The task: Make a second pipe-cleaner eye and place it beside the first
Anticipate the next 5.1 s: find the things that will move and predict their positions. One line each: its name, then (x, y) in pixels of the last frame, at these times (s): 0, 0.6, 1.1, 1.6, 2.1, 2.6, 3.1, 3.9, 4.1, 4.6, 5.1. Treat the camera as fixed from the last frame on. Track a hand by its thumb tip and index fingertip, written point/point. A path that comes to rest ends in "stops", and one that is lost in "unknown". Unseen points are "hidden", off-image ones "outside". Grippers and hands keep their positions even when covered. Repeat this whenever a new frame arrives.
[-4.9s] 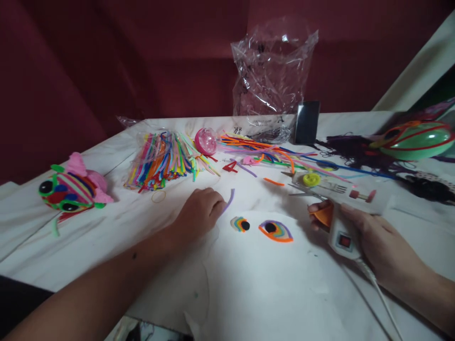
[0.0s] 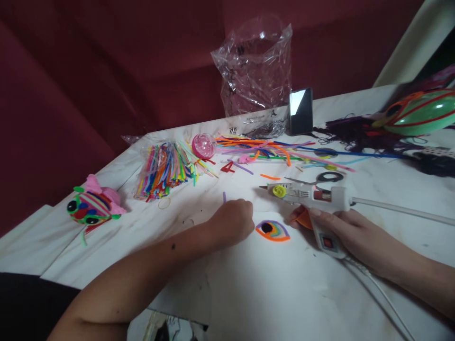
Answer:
white hot glue gun: hidden hidden (315, 230) (294, 225) (298, 227) (296, 228) (297, 222) (308, 213) (323, 196) (356, 169) (336, 174)
small yellow disc: hidden hidden (275, 225) (263, 226) (265, 229) (264, 231) (264, 225) (221, 206) (210, 188) (255, 168) hidden
left hand: (245, 220)/(248, 223) (192, 179)/(195, 168) (225, 220)/(232, 218) (228, 228)/(232, 223) (231, 231)/(233, 225) (232, 232)/(233, 226) (239, 228)/(239, 219) (219, 207)/(217, 208) (212, 191)/(207, 193) (251, 169)/(250, 172) (272, 160)/(273, 161)

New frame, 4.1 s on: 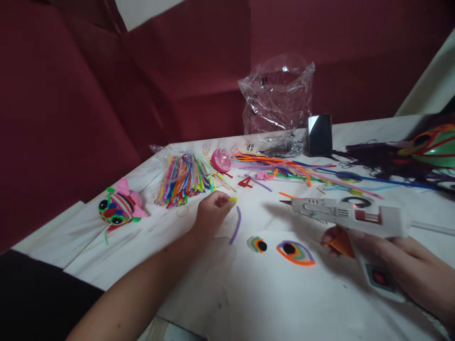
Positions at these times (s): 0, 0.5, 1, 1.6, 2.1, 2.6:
white hot glue gun: (355, 221) (393, 196) (369, 199) (374, 207) (356, 220) hidden
small yellow disc: (232, 200) (276, 185) hidden hidden (282, 187) (282, 187)
left hand: (235, 203)/(230, 205) (272, 186)/(270, 188) (297, 178)/(298, 180) (323, 199)/(319, 204) (290, 185)/(282, 196) (294, 194)/(294, 199)
right hand: (348, 234)/(364, 267) (379, 198)/(353, 212) (361, 204)/(334, 211) (359, 214)/(342, 241) (346, 235)/(336, 240) unknown

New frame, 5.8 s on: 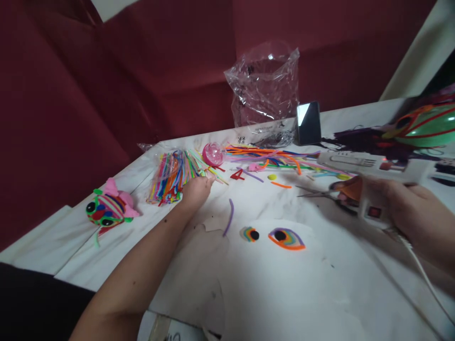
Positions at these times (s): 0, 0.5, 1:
white hot glue gun: (377, 173) (316, 240) (325, 244)
left hand: (214, 182)/(212, 188) (240, 222)/(239, 223) (239, 232)/(240, 228)
right hand: (365, 185)/(352, 193) (313, 259)/(318, 275) (326, 265)/(324, 267)

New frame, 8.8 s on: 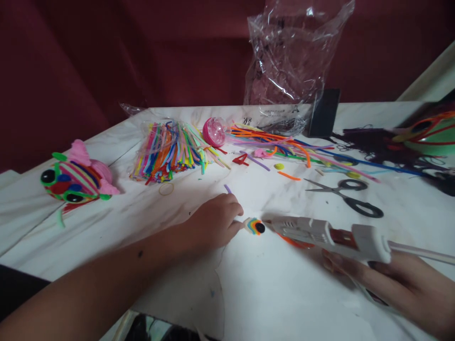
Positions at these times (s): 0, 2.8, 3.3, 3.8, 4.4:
white hot glue gun: (334, 240) (327, 227) (316, 230) (305, 233) (305, 236)
left hand: (242, 224)/(242, 219) (242, 224)/(241, 219) (235, 222)/(234, 221) (233, 221)/(230, 223) (234, 223)/(231, 224)
right hand: (337, 262)/(328, 263) (328, 245)/(334, 259) unknown

